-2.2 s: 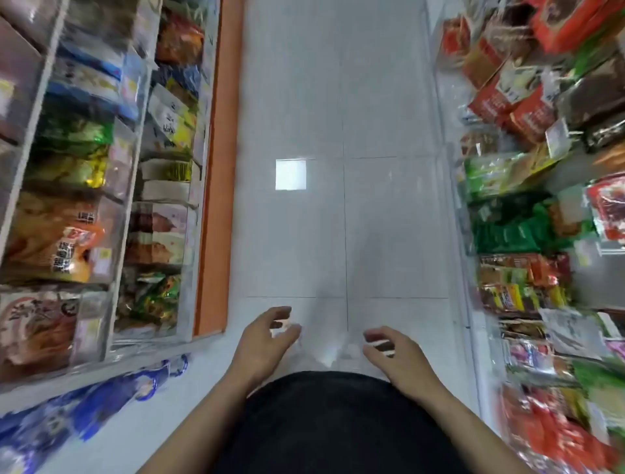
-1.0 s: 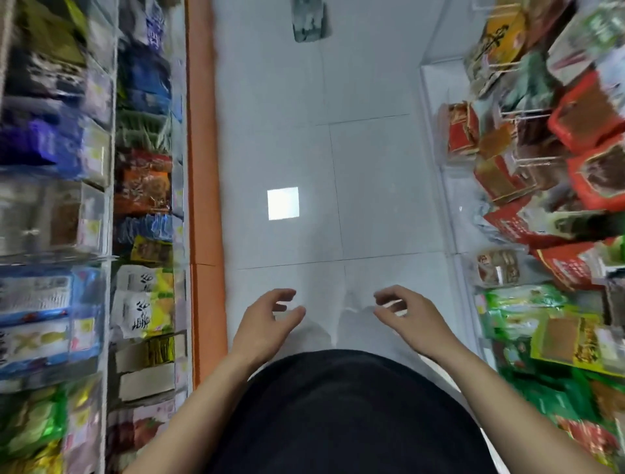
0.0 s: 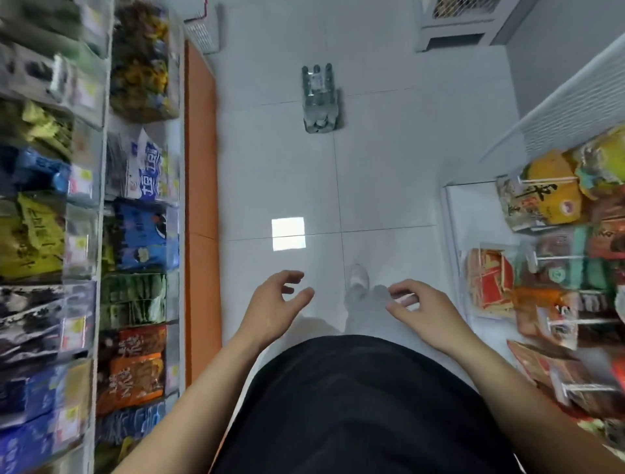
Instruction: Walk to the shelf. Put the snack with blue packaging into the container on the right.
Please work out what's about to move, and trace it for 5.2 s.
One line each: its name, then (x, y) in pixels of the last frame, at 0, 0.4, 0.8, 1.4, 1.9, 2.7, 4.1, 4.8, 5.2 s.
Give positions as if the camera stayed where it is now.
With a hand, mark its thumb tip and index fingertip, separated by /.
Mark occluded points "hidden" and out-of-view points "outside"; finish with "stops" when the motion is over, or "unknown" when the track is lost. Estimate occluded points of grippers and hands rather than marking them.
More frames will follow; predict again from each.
bunch of blue and green snack packets: hidden hidden hidden hidden hidden hidden (148, 81) (141, 90) (135, 84)
left hand: (310, 287)/(305, 273) (276, 171)/(270, 169) (272, 8)/(271, 16) outside outside (157, 53)/(152, 64) (150, 80)/(140, 80) (139, 87)/(133, 90) (133, 75)/(127, 83)
right hand: (386, 304)/(385, 292) (338, 135)/(339, 128) (340, 37)/(340, 35) outside outside (143, 30)/(140, 33) (130, 68)/(117, 71) (129, 82)/(122, 82) (140, 81)/(133, 80)

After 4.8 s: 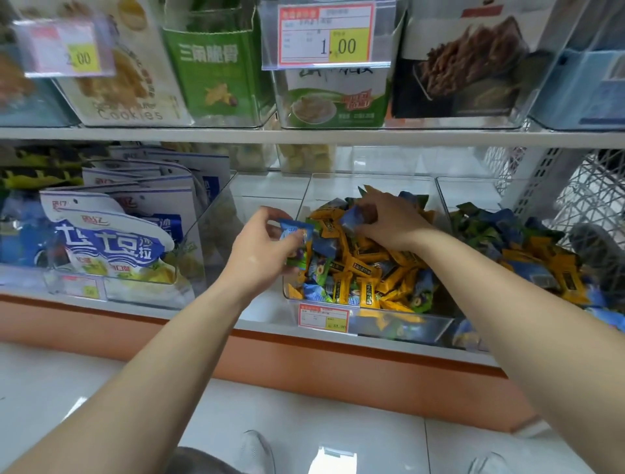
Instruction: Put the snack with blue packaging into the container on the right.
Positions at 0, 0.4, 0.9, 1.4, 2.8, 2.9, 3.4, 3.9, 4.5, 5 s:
bunch of blue and green snack packets: (296, 235) (295, 217) (271, 242) (276, 249) (523, 230) (541, 221) hidden hidden hidden hidden
bunch of blue and green snack packets: hidden hidden hidden hidden hidden hidden hidden (324, 248) (369, 249) (294, 231)
left hand: (300, 229)/(289, 216) (310, 211)/(293, 201) (284, 232)/(274, 223) (289, 246)/(280, 236) (519, 234)/(502, 205) (490, 233)/(481, 205) (385, 281)/(383, 270) (341, 291)/(335, 273) (353, 242)/(347, 227) (307, 235)/(293, 203)
right hand: (353, 222)/(354, 211) (314, 231)/(313, 216) (324, 272)/(316, 249) (304, 302)/(306, 281) (512, 214)/(522, 201) (520, 217)/(536, 196) (422, 256)/(412, 241) (430, 299)/(432, 289) (384, 240)/(384, 232) (342, 262)/(324, 267)

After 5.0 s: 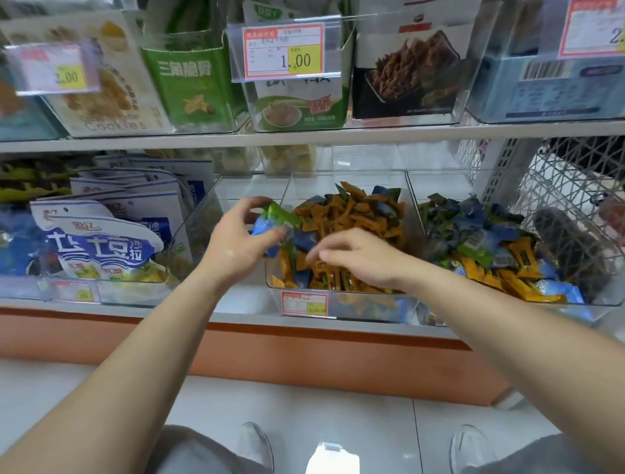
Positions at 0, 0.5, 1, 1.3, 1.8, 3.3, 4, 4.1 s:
bunch of blue and green snack packets: (274, 225) (273, 231) (271, 229) (281, 223) (244, 232) (244, 233) (406, 219) (448, 210)
left hand: (286, 228)/(272, 199) (284, 237)/(274, 207) (278, 225)/(266, 202) (260, 202)/(275, 209) (255, 219)/(243, 218) (255, 222)/(244, 218) (428, 216)/(405, 204) (471, 206)/(443, 191)
right hand: (319, 251)/(304, 256) (331, 274)/(321, 266) (325, 229)/(319, 223) (303, 219)/(308, 210) (301, 252)/(296, 236) (290, 230)/(291, 215) (459, 199)/(459, 189) (486, 200)/(489, 189)

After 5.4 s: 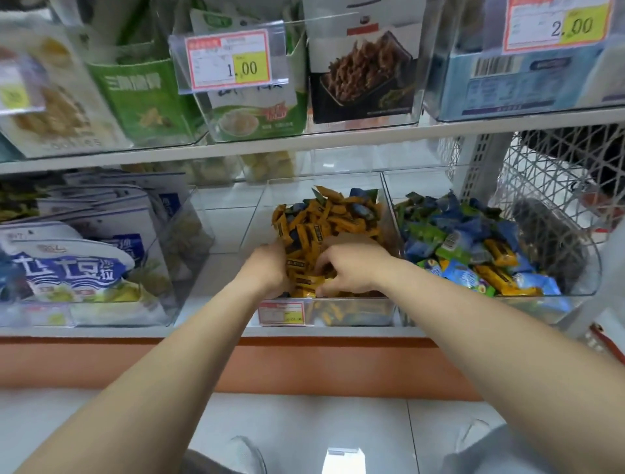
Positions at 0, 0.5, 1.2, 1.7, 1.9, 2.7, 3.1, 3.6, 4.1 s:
bunch of blue and green snack packets: hidden hidden (254, 243) (243, 247) (247, 241) (334, 231) (438, 195) hidden hidden
blue and green snack packet: (363, 196) (363, 196) (363, 196) (363, 196) (363, 196) (363, 196) (363, 196) (363, 196) (425, 194)
left hand: (297, 283)/(291, 257) (300, 275)/(298, 250) (244, 229)/(256, 225) (246, 243)/(245, 231) (252, 238)/(248, 224) (341, 233)/(330, 206) (372, 209)/(368, 202) (368, 206)/(367, 201) (363, 186)/(356, 177)
right hand: (314, 288)/(315, 272) (320, 256)/(311, 236) (295, 252)/(282, 245) (291, 281)/(278, 270) (293, 242)/(281, 237) (344, 217)/(337, 204) (432, 194)/(427, 181) (405, 203)/(399, 188) (424, 191)/(419, 183)

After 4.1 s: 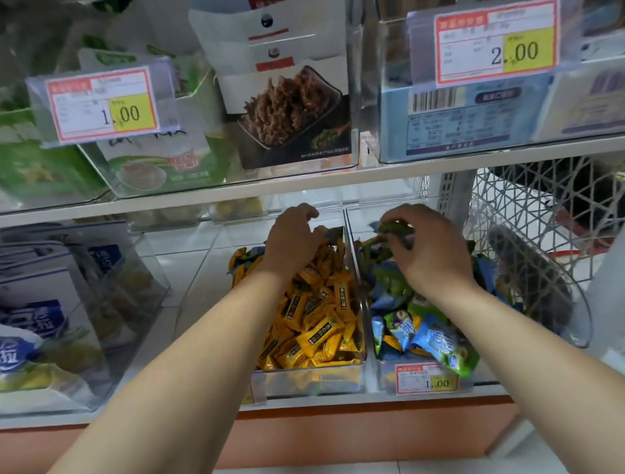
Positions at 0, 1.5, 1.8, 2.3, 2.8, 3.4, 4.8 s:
blue and green snack packet: hidden hidden (277, 321) (322, 285) (378, 260) hidden hidden
blue and green snack packet: hidden (242, 261) (242, 261) (242, 261) (261, 252) (263, 280) (385, 255)
left hand: (324, 226)/(316, 216) (281, 311)/(272, 312) (276, 321)/(279, 301) (304, 285)/(299, 268) (272, 264)/(262, 247) (273, 286)/(273, 269) (296, 244)/(280, 241)
right hand: (386, 233)/(379, 223) (319, 330)/(326, 318) (313, 322)/(313, 309) (322, 274)/(313, 249) (382, 253)/(378, 250) (304, 277)/(297, 247) (383, 264)/(380, 259)

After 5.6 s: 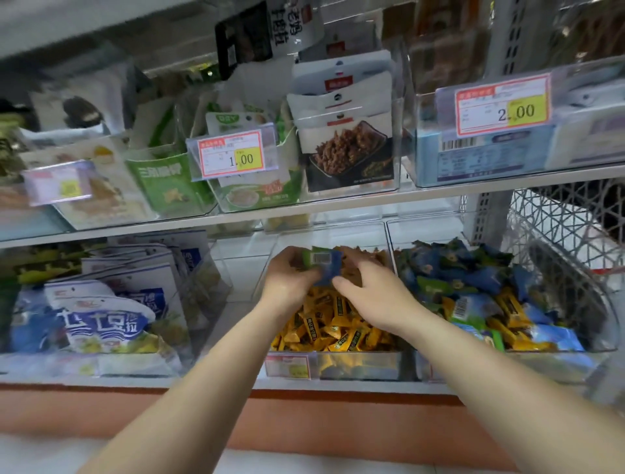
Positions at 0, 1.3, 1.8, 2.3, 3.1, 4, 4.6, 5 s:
bunch of blue and green snack packets: hidden (298, 264) (300, 262) (297, 257) (236, 279) (326, 283) (433, 250) (417, 248)
left hand: (322, 270)/(315, 260) (258, 302)/(259, 282) (258, 304)/(259, 281) (274, 277)/(254, 245) (245, 280)/(238, 260) (323, 287)/(310, 256) (348, 301)/(343, 280) (377, 288)/(364, 257)
right hand: (332, 274)/(337, 253) (304, 267)/(294, 255) (299, 266)/(297, 261) (298, 251)/(298, 247) (302, 290)/(295, 297) (344, 266)/(338, 268) (425, 243)/(430, 226) (406, 248)/(413, 225)

